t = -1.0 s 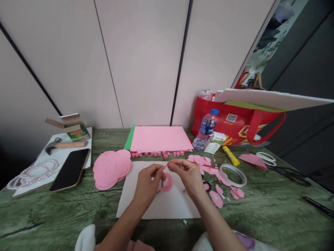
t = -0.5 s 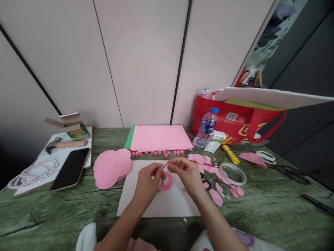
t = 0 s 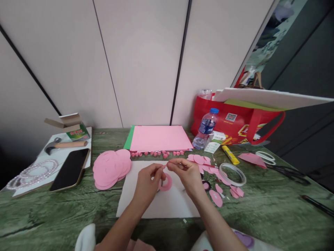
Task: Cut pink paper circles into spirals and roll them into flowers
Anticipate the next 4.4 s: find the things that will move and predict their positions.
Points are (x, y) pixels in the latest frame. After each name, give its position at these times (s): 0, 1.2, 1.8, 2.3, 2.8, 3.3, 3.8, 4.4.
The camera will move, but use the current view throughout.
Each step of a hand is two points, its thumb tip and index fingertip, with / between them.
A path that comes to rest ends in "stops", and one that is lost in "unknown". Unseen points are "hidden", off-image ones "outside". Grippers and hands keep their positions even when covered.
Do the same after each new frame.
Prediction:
left hand: (164, 167)/(168, 174) (163, 168)/(167, 166) (164, 168)/(169, 170) stops

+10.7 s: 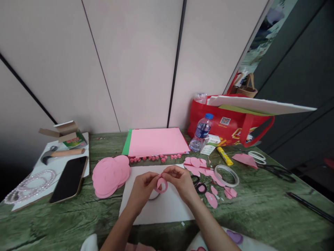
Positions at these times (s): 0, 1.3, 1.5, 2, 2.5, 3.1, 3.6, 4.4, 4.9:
left hand: (161, 177)/(164, 179) (161, 175)/(162, 179) (161, 176)/(162, 178) (162, 177)/(164, 174) (165, 184)/(161, 177) (166, 185)/(162, 176) (164, 182)/(161, 177) stops

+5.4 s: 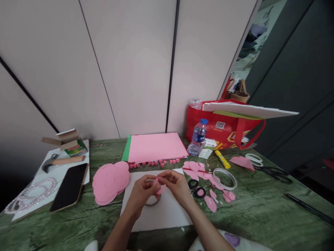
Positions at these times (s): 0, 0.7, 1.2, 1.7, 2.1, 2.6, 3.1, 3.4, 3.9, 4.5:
pink paper spiral: (159, 187) (159, 188) (158, 187) (158, 188) (157, 190) (152, 185) (151, 184) (152, 183) (158, 180) (157, 183)
left hand: (161, 185)/(159, 181) (161, 184)/(160, 183) (156, 178)/(161, 182) (157, 180)/(161, 182) (158, 182)/(161, 185) (151, 176)/(153, 178) (149, 175)/(152, 176) (150, 175)/(152, 176) (157, 180)/(157, 180) (161, 186)/(159, 185)
right hand: (160, 179)/(160, 177) (158, 183)/(162, 180) (159, 181)/(159, 179) (157, 183)/(161, 179) (156, 186)/(160, 183) (157, 182)/(156, 181) (153, 187)/(155, 190) (156, 182)/(158, 187) (161, 177)/(161, 178) (159, 179)/(159, 178)

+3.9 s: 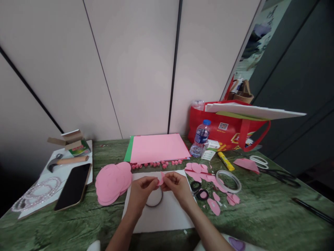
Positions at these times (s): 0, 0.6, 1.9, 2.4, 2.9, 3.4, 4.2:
left hand: (159, 180)/(159, 180) (164, 187)/(161, 186) (157, 178)/(156, 176) (158, 179)/(157, 177) (158, 179)/(158, 178) stops
right hand: (163, 177)/(164, 179) (161, 180)/(162, 179) (156, 184)/(153, 188) (159, 181)/(157, 182) (160, 181)/(158, 182) (159, 180)/(161, 184) (159, 181)/(161, 184)

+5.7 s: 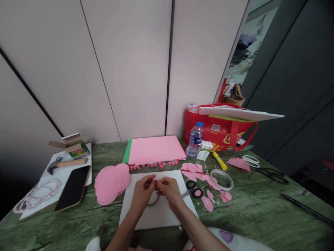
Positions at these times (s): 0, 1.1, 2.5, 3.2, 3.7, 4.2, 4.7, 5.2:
pink paper spiral: (155, 180) (149, 180) (148, 189) (144, 180) stops
thin roll of tape: (152, 197) (152, 197) (150, 185) (147, 175) (150, 179) (150, 179) (150, 179) (146, 176)
small black-handled scissors: (190, 190) (190, 190) hidden (170, 177) (165, 182) (166, 180) (166, 179) hidden
left hand: (157, 182)/(157, 176) (149, 181)/(152, 176) (151, 188)/(153, 185) (145, 178)/(145, 175) (149, 180)/(149, 177) stops
right hand: (154, 181)/(157, 186) (167, 182)/(164, 181) unknown

